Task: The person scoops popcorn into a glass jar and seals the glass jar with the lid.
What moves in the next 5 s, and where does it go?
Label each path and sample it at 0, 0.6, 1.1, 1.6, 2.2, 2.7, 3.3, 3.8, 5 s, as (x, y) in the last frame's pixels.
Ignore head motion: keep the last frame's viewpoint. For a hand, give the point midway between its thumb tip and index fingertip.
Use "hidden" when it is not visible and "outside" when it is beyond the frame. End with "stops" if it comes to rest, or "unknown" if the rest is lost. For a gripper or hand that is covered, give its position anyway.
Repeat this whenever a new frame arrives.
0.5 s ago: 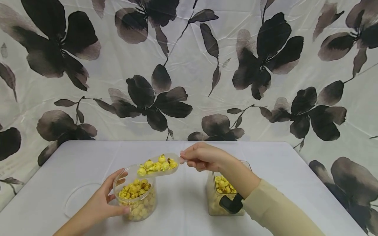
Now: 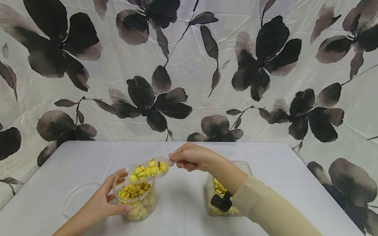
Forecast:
translucent plastic scoop: (150, 170) (148, 170) (145, 169) (139, 172) (148, 166) (173, 158) (196, 156) (210, 153) (238, 153)
left hand: (125, 182) (125, 182) (125, 182) (125, 183) (125, 182) (125, 183) (125, 183) (121, 182) (139, 173)
right hand: (165, 161) (159, 161) (153, 160) (146, 168) (159, 157) (187, 153) (209, 151) (224, 149) (251, 149)

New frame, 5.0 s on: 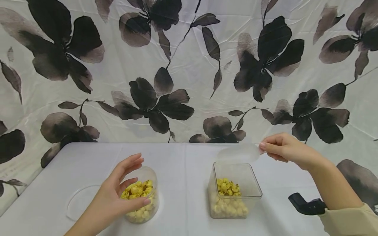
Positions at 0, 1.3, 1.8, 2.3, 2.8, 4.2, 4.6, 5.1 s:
translucent plastic scoop: (240, 154) (253, 160) (245, 173) (238, 184) (235, 186) (233, 188) stops
left hand: (141, 174) (206, 184) (211, 181) (214, 179) stops
right hand: (254, 150) (260, 153) (248, 166) (238, 176) (235, 178) stops

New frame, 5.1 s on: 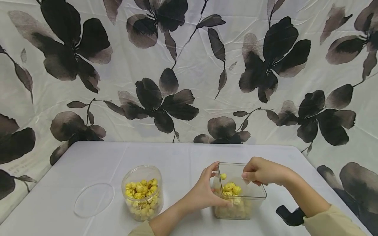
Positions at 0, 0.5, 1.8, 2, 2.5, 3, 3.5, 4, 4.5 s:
translucent plastic scoop: (236, 186) (236, 187) (237, 184) (237, 182) (235, 187) (237, 181) (234, 174) (234, 175) (237, 176)
right hand: (239, 180) (241, 180) (242, 179) (241, 177) (242, 180) (247, 176) (245, 170) (244, 171) (248, 174)

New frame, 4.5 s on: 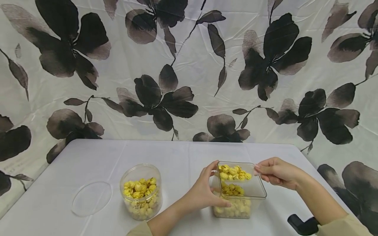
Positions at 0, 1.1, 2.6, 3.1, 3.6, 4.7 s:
translucent plastic scoop: (237, 173) (239, 175) (243, 174) (247, 171) (247, 169) (242, 162)
right hand: (248, 171) (253, 172) (260, 173) (263, 171) (263, 168) (260, 162)

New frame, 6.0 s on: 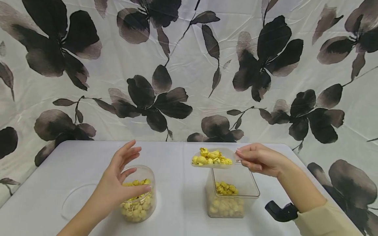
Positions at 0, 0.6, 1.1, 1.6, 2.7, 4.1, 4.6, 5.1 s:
translucent plastic scoop: (214, 158) (195, 158) (177, 163) (163, 169) (148, 174) (170, 156) (182, 151) (201, 148)
left hand: (139, 162) (116, 176) (120, 182) (125, 183) (125, 183) (125, 184) (125, 184) (119, 180)
right hand: (232, 157) (214, 156) (195, 158) (179, 161) (160, 163) (185, 150) (199, 146) (217, 145)

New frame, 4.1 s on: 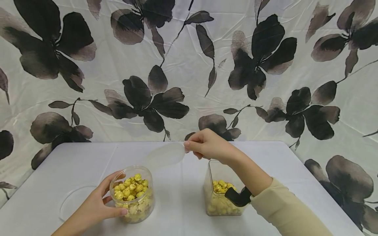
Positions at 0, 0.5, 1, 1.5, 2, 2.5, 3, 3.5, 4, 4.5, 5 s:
translucent plastic scoop: (166, 155) (178, 150) (197, 147) (214, 144) (230, 145) (239, 149) (244, 155) (241, 160) (233, 174) (230, 181) (230, 183)
left hand: (122, 185) (122, 185) (116, 181) (112, 172) (129, 169) (163, 179) (188, 185) (203, 179) (210, 177) stops
right hand: (181, 149) (195, 145) (213, 144) (230, 144) (247, 145) (255, 148) (258, 150) (251, 151) (235, 166) (229, 174) (228, 176)

